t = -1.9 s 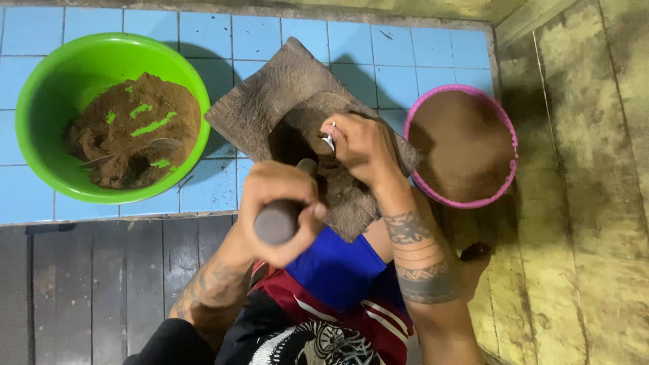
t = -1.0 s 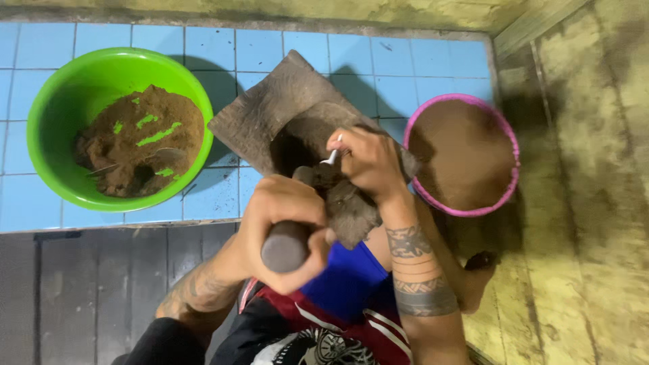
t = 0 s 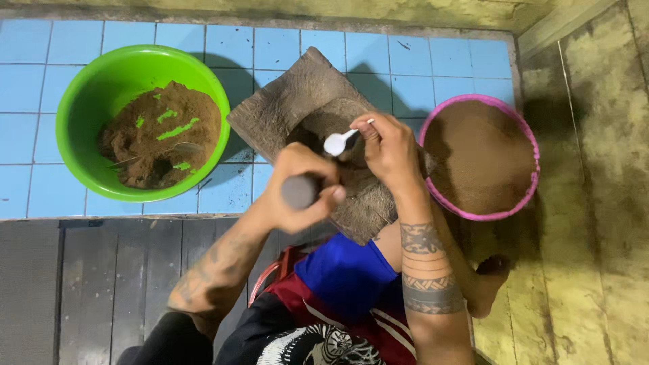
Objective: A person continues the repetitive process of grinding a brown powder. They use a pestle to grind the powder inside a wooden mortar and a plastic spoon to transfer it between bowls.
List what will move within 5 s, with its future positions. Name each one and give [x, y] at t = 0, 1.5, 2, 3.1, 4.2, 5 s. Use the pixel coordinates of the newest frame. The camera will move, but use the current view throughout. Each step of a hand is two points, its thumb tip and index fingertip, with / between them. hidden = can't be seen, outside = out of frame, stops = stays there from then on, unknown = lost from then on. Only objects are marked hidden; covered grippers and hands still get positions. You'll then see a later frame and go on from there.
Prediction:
dark wooden pestle: [303, 188] [309, 209] [307, 213] [304, 216] [286, 232] [293, 240]
small white plastic spoon: [343, 139] [329, 140] [331, 142] [346, 145] [347, 155] [333, 151]
left hand: [345, 191]/[321, 205] [344, 200]/[327, 217] [344, 205]/[324, 220] [340, 208]/[321, 223] [329, 210]/[311, 238] [344, 238]/[311, 250]
right hand: [361, 120]/[351, 129] [346, 133]/[336, 133] [349, 131]/[347, 134] [364, 127]/[366, 137] [354, 133]/[366, 156] [341, 155]/[333, 158]

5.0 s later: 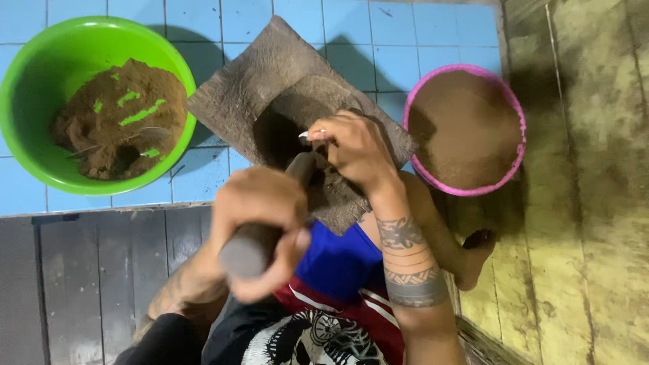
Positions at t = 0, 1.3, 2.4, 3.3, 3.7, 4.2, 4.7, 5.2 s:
dark wooden pestle: [256, 239] [294, 184] [312, 202] [273, 181] [268, 193] [280, 184] [255, 199] [260, 168]
small white plastic spoon: [308, 135] [321, 120] [328, 113] [324, 117] [313, 135] [320, 127] [311, 141] [325, 133]
left hand: [312, 233]/[279, 247] [325, 190]/[305, 196] [342, 212]/[317, 215] [311, 182]/[289, 192] [304, 186]/[286, 205] [318, 184]/[298, 195] [295, 196]/[275, 213] [301, 166]/[281, 181]
right hand: [317, 139]/[309, 142] [329, 104]/[321, 115] [342, 106]/[330, 112] [345, 108]/[331, 114] [325, 124]/[313, 133] [328, 112]/[321, 123] [330, 134]/[314, 133] [337, 112]/[327, 117]

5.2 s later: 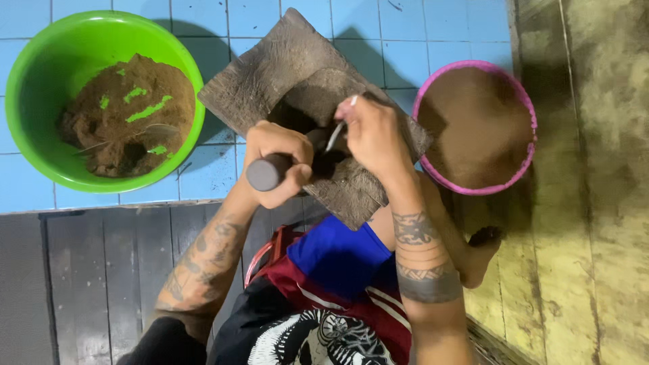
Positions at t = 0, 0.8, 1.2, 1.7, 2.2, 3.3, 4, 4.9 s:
dark wooden pestle: [273, 168] [276, 179] [255, 179] [321, 195] [296, 269] [238, 258] [284, 223] [271, 202]
small white plastic spoon: [336, 132] [327, 126] [326, 128] [340, 121] [325, 140] [321, 143] [328, 127] [334, 133]
left hand: [315, 167]/[293, 181] [314, 174]/[301, 192] [301, 173]/[283, 193] [356, 212]/[326, 205] [352, 265]/[318, 278] [297, 250]/[267, 263] [330, 216]/[303, 235] [307, 191]/[297, 213]
right hand: [348, 110]/[338, 115] [333, 113]/[328, 124] [343, 133]/[324, 127] [349, 110]/[344, 119] [327, 126]/[324, 139] [343, 140]/[319, 140] [337, 110]/[335, 121] [342, 130]/[331, 139]

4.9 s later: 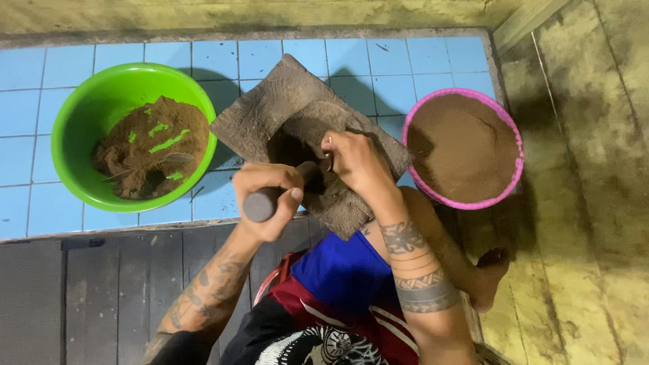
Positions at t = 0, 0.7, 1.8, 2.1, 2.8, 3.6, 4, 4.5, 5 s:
dark wooden pestle: [269, 199] [280, 198] [274, 200] [247, 233] [270, 209] [277, 197] [266, 223] [295, 202] [284, 214]
small white plastic spoon: [329, 149] [313, 143] [319, 143] [325, 150] [321, 157] [309, 134] [323, 154] [319, 146] [320, 155]
left hand: [298, 188]/[292, 209] [314, 190]/[300, 206] [309, 189]/[295, 208] [297, 220]/[271, 233] [306, 198]/[292, 213] [308, 187]/[295, 205] [306, 217]/[291, 233] [320, 197]/[309, 210] [318, 207]/[302, 222]
right hand: [336, 146]/[326, 154] [332, 143]/[313, 145] [335, 139]/[318, 140] [326, 134]/[320, 145] [332, 151]/[320, 154] [332, 136]/[310, 139] [322, 137]/[322, 148] [335, 140]/[320, 141] [325, 141]/[320, 153]

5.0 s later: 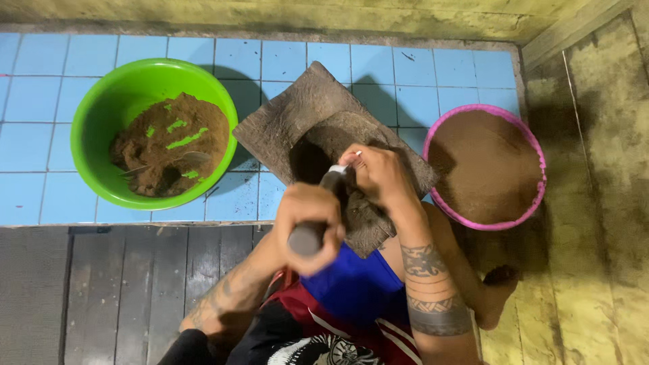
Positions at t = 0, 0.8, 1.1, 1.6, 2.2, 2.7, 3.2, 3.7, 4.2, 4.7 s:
dark wooden pestle: [309, 233] [298, 280] [319, 212] [285, 245] [297, 219] [299, 216] [301, 218] [301, 221] [301, 221] [283, 222]
small white plastic spoon: [342, 167] [347, 167] [345, 140] [348, 174] [332, 166] [346, 155] [335, 158] [345, 157] [339, 161] [346, 152]
left hand: [345, 230]/[327, 243] [346, 274]/[318, 288] [350, 204]/[336, 217] [338, 240]/[316, 259] [333, 212]/[318, 224] [334, 210]/[319, 223] [335, 212]/[318, 225] [335, 215]/[318, 226] [335, 213]/[319, 226] [324, 213]/[308, 235]
right hand: [349, 154]/[342, 165] [350, 145]/[344, 163] [359, 132]/[349, 139] [353, 157]/[344, 169] [339, 163]/[332, 162] [355, 150]/[348, 152] [348, 156]/[341, 158] [356, 153]/[349, 155] [346, 160]/[342, 157] [357, 154]/[347, 152]

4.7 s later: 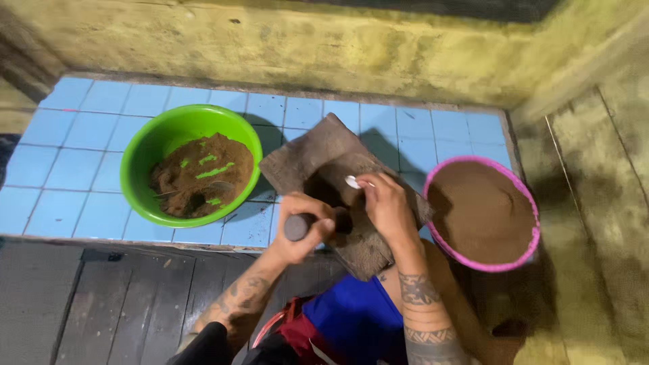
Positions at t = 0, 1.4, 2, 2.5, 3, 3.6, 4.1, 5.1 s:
dark wooden pestle: [301, 224] [325, 219] [297, 244] [310, 220] [317, 216] [297, 229] [326, 233] [321, 229]
small white plastic spoon: [355, 182] [356, 180] [356, 197] [349, 191] [358, 190] [352, 197] [349, 184] [349, 189]
left hand: [336, 218]/[321, 238] [355, 216]/[339, 226] [339, 245]/[318, 265] [338, 210]/[326, 230] [349, 222]/[332, 232] [333, 221]/[319, 241] [352, 223]/[339, 238] [345, 216]/[337, 235]
right hand: [364, 184]/[356, 182] [362, 178]/[358, 179] [367, 192]/[351, 195] [364, 197]/[348, 194] [374, 185]/[360, 183] [362, 199]/[345, 196] [364, 190]/[349, 188] [365, 199]/[347, 195]

